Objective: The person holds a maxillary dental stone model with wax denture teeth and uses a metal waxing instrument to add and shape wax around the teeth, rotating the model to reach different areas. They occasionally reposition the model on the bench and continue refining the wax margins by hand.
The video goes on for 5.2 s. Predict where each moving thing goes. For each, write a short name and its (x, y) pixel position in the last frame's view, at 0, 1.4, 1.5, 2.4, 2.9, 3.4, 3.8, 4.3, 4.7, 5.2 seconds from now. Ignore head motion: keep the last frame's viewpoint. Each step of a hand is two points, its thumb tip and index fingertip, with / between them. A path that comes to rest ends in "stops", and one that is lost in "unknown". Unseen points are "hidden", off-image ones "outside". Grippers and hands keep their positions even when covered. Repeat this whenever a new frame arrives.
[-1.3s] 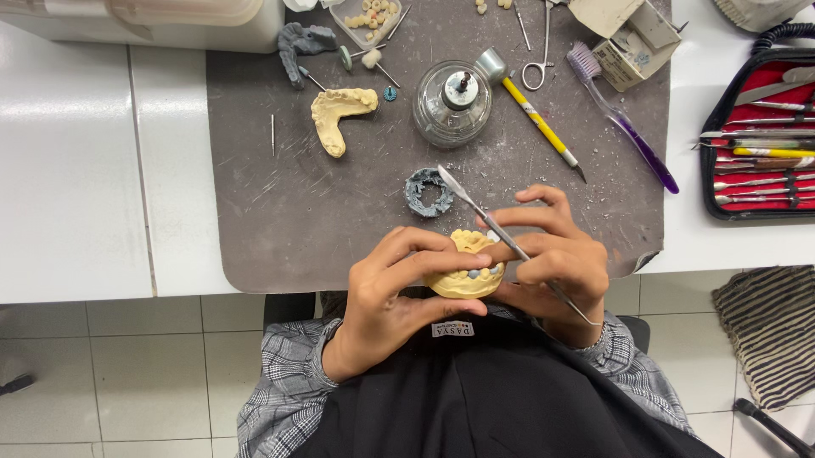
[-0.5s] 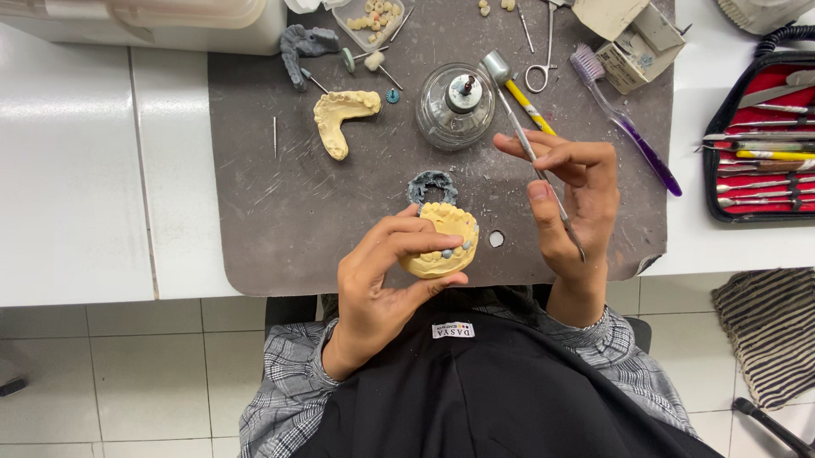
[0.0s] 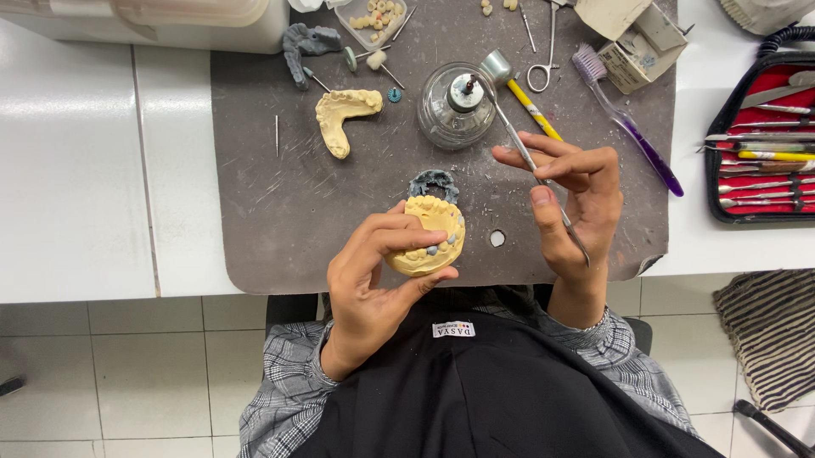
yellow full-arch dental stone model: (427, 237) (413, 197) (413, 199) stops
metal double-ended waxing instrument: (535, 172) (559, 220) (559, 220) (569, 232) (569, 230) (569, 235) stops
left hand: (456, 277)/(436, 233) (439, 231)/(418, 192) (440, 231)/(417, 193) (446, 232)/(424, 193) stops
right hand: (536, 186)/(551, 173) (530, 211)/(529, 212) (530, 209)/(530, 212) (544, 236)/(548, 225) (511, 228)/(518, 203) (510, 229)/(515, 205) stops

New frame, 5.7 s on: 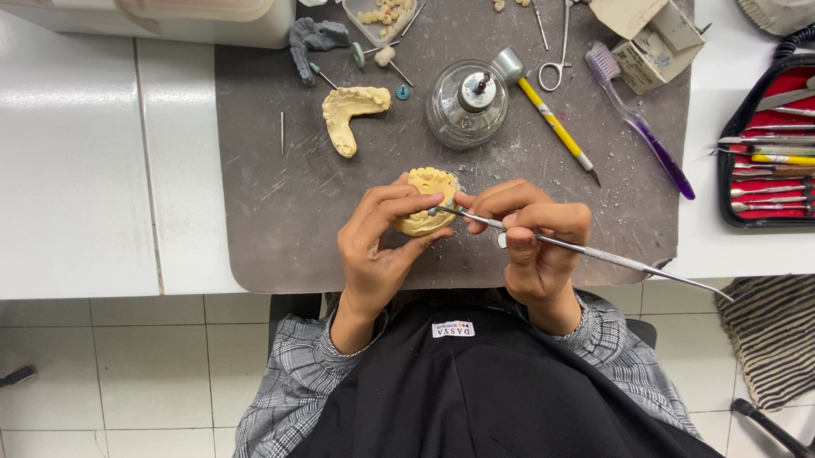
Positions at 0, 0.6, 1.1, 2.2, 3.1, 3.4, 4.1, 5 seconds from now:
right hand: (515, 240)/(520, 215) (511, 241)/(517, 216) (508, 246)/(513, 219) (506, 247)/(512, 219) (504, 249)/(508, 222) (509, 246)/(513, 222) (512, 246)/(515, 221) (513, 227)/(538, 210)

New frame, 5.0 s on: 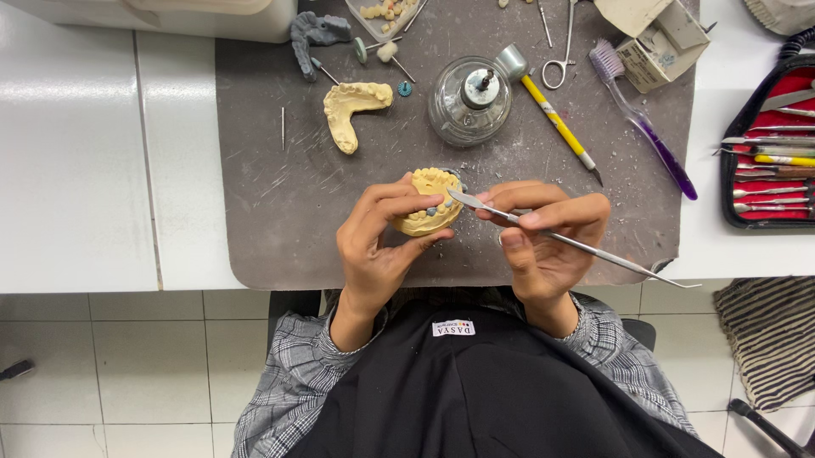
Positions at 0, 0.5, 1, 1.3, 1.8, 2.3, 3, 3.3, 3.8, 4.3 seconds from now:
metal double-ended waxing instrument: (569, 242) (544, 265) (516, 291) (512, 292) (513, 293) (516, 294) (511, 293) (513, 295) (510, 298) (485, 293)
right hand: (514, 226)/(540, 209) (492, 234)/(530, 227) (464, 246)/(489, 249) (457, 245)/(479, 250) (459, 245)/(478, 250) (458, 243)/(478, 250) (458, 244)/(479, 252) (462, 245)/(482, 251) (460, 247)/(480, 255) (445, 251)/(467, 261)

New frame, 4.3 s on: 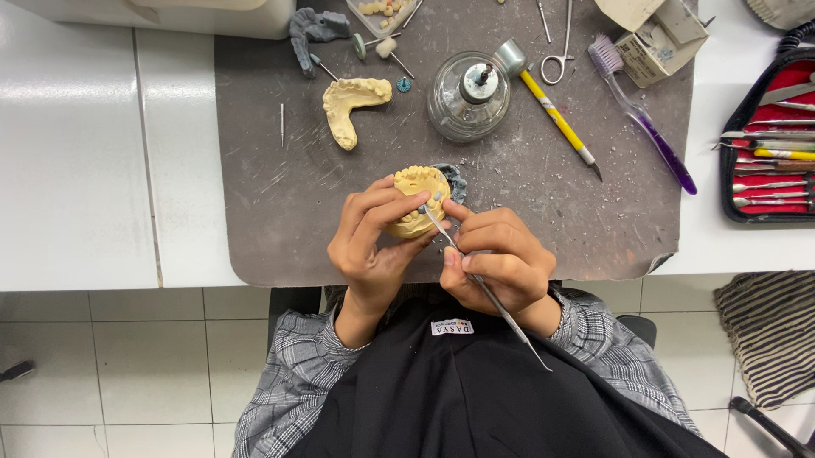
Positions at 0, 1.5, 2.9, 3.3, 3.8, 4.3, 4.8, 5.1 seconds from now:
metal double-ended waxing instrument: (485, 288) (497, 272) (487, 297) (484, 296) (477, 297) stops
right hand: (445, 246)/(467, 255) (461, 245)/(483, 241) (442, 246)/(465, 253) (441, 248)/(463, 255) stops

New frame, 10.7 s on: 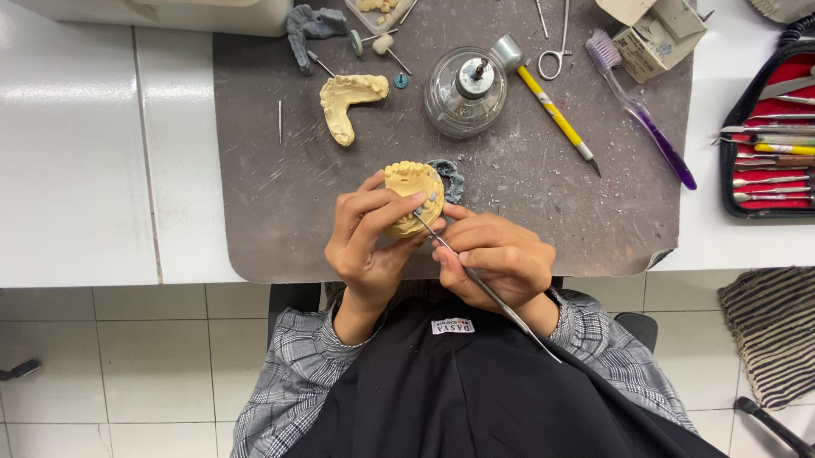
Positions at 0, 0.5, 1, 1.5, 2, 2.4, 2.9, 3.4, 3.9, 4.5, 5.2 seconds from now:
yellow full-arch dental stone model: (413, 198) (411, 196) (420, 208) (425, 213) (416, 213) (415, 214) (418, 215) (413, 217) (407, 218) stops
metal double-ended waxing instrument: (485, 286) (487, 288) (506, 262) (572, 271) (564, 293) (567, 286) (562, 281) (559, 288) (537, 290) (540, 284) (533, 290)
right hand: (437, 248)/(464, 250) (439, 245)/(466, 250) (467, 245)/(486, 234) (482, 247)/(522, 232) (473, 255)/(509, 242) (479, 252)/(513, 238) (473, 254)/(511, 235) (480, 244)/(514, 237) (469, 251)/(496, 245) (464, 245)/(498, 238) (457, 255)/(489, 254)

